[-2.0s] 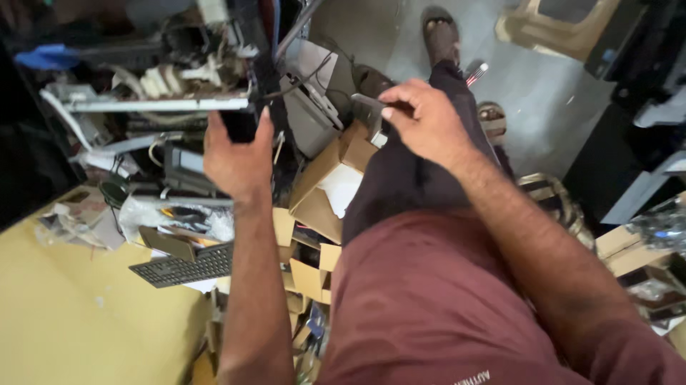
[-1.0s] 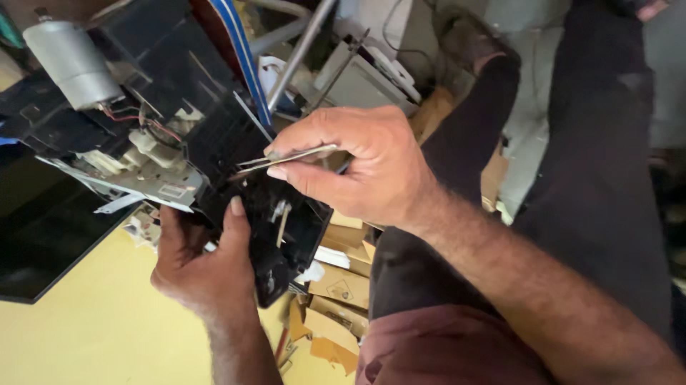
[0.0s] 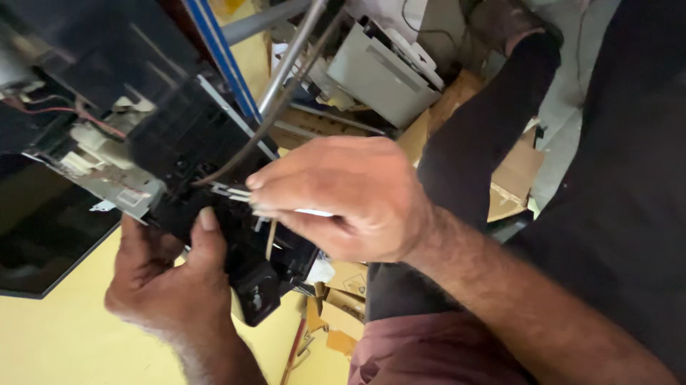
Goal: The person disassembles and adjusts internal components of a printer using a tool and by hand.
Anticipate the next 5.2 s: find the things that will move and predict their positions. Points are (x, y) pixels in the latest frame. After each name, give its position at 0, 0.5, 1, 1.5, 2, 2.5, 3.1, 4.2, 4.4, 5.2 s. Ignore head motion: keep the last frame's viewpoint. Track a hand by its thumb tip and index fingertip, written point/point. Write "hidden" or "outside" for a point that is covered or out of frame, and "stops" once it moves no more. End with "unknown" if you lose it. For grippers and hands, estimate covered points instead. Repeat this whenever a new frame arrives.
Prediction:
metal tweezers: (273, 204) (353, 148) (349, 144) (345, 141) (342, 137) hidden hidden (293, 210) (305, 206) (325, 201)
thin dark ink tubing: (263, 128) (249, 153) (224, 181) (194, 194) (183, 190) (255, 130) (191, 186) (232, 177) (238, 176) (256, 176)
left hand: (208, 206)/(142, 189) (210, 210)/(139, 184) (216, 206)/(141, 183) (218, 205)/(144, 190) (224, 212)/(148, 198) (221, 208)/(146, 199) (215, 206)/(138, 188) (216, 204)/(142, 186) (216, 204)/(142, 186) (211, 198)/(150, 182)
right hand: (253, 218)/(250, 203) (295, 197)/(287, 179) (233, 193)/(219, 166) (210, 201)/(199, 177) (204, 208)/(199, 177) (200, 228)/(193, 199) (233, 195)/(219, 178) (275, 187)/(266, 175) (264, 184)/(273, 174) (282, 176)/(284, 164)

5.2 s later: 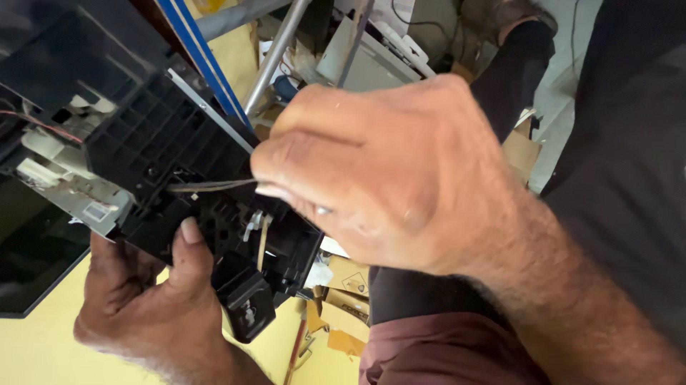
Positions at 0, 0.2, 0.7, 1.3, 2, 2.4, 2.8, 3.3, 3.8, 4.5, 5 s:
metal tweezers: (322, 210) (341, 192) (364, 204) (334, 231) (305, 258) hidden hidden hidden hidden hidden hidden
thin dark ink tubing: (236, 184) (247, 178) (266, 182) (194, 217) (177, 235) (139, 225) (128, 219) (149, 202) (190, 169) (192, 152) (189, 149)
left hand: (192, 208)/(120, 193) (189, 215)/(114, 189) (190, 215)/(119, 187) (180, 218)/(127, 193) (204, 222)/(94, 221) (197, 227)/(94, 224) (182, 231)/(74, 225) (191, 266)/(77, 234) outside (482, 350)/(463, 328) (489, 351)/(467, 321)
right hand: (269, 182)/(270, 168) (279, 180)/(289, 165) (292, 189)/(312, 167) (261, 301)/(273, 281) (226, 267)/(208, 209) (157, 245)/(160, 213) (135, 239)/(149, 212) (154, 218)/(159, 193) (196, 180)/(206, 171) (201, 164)/(211, 153) (197, 164)/(202, 149)

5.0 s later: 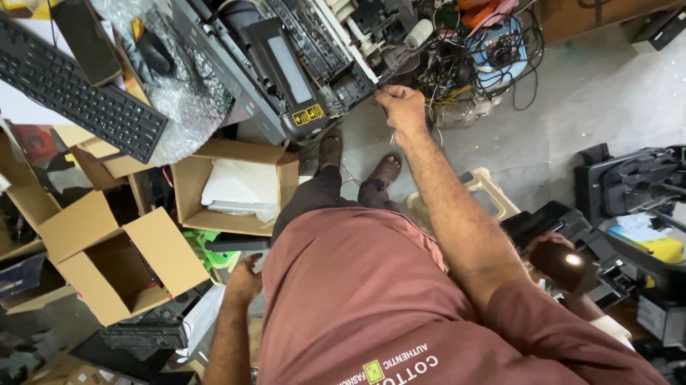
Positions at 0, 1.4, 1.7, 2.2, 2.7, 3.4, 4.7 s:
thin dark ink tubing: (381, 90) (383, 90) (384, 88) (387, 89) (386, 89) (384, 88) (387, 106)
left hand: (270, 267)/(257, 253) (272, 273)/(263, 261) (271, 272)/(262, 261) (267, 270)/(260, 257) (268, 274)/(262, 261) (275, 273)/(265, 263) (392, 110)/(395, 126)
right hand: (377, 93)/(379, 93) (383, 93)/(383, 91) (385, 92)/(385, 92) (386, 98)/(389, 90) (385, 94)/(395, 89) stops

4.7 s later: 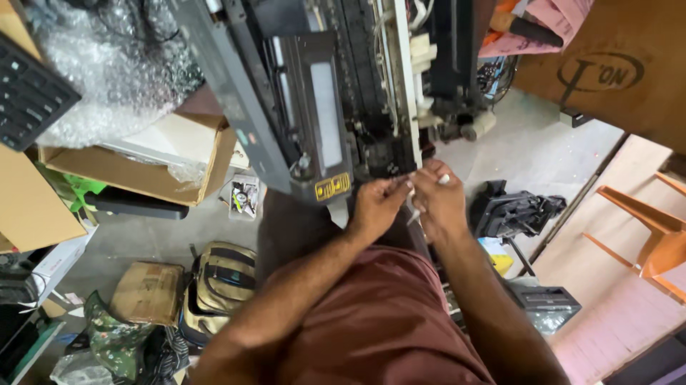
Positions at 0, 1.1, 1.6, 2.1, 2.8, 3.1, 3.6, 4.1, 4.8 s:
thin dark ink tubing: (407, 180) (421, 183) (418, 185) (415, 190) (416, 193) (415, 190) (416, 187) (417, 198) hidden
left hand: (409, 184)/(403, 197) (412, 183)/(416, 169) (410, 181)/(411, 167) (411, 186)/(412, 181) (410, 188)/(407, 184) (408, 187)/(408, 184) (408, 187)/(406, 182) (400, 210)/(413, 197) (367, 196)/(381, 180)
right hand: (415, 174)/(425, 167) (422, 187)/(416, 181) (419, 185)/(417, 179) (412, 191)/(407, 187) (417, 198)/(415, 197) (417, 194)/(416, 194) (417, 184)/(414, 182) stops

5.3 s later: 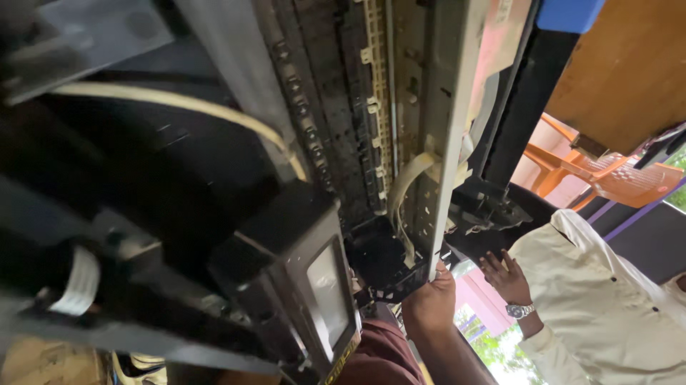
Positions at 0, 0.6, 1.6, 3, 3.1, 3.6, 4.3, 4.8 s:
metal tweezers: hidden hidden (415, 283) (424, 293) (428, 290) (427, 296) (432, 293) (441, 264)
thin dark ink tubing: hidden hidden (420, 246) (418, 262) (418, 263) (415, 262) (415, 267) (421, 249)
left hand: (347, 267)/(350, 241) (340, 343)/(318, 311) (176, 371)/(174, 347) (166, 353)/(172, 327) (170, 353)/(168, 328) (170, 353)/(163, 331) outside (397, 238)/(378, 214)
right hand: (404, 262)/(405, 246) (407, 263)/(407, 266) (410, 270)/(422, 245) (412, 287)/(411, 260) (414, 283)/(418, 260) (411, 285)/(409, 270) (414, 286)/(420, 262) (414, 269)/(428, 246)

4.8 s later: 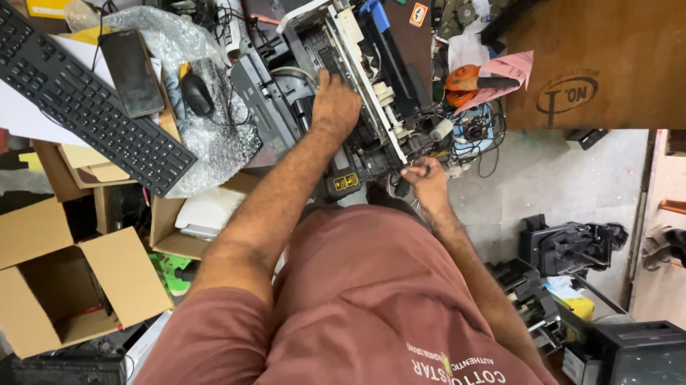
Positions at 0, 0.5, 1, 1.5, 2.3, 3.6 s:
metal tweezers: (427, 172) (428, 176) (426, 174) (449, 191) hidden hidden
left hand: (349, 102)/(345, 101) (366, 123)/(367, 115) (376, 129)/(371, 125) (356, 95)/(349, 89) (332, 39)/(320, 31) (317, 4)/outside
right hand: (404, 172)/(414, 160) (406, 177)/(416, 166) (403, 175)/(413, 165) (428, 185)/(437, 177) (459, 246)/(461, 246) (450, 265)/(451, 266)

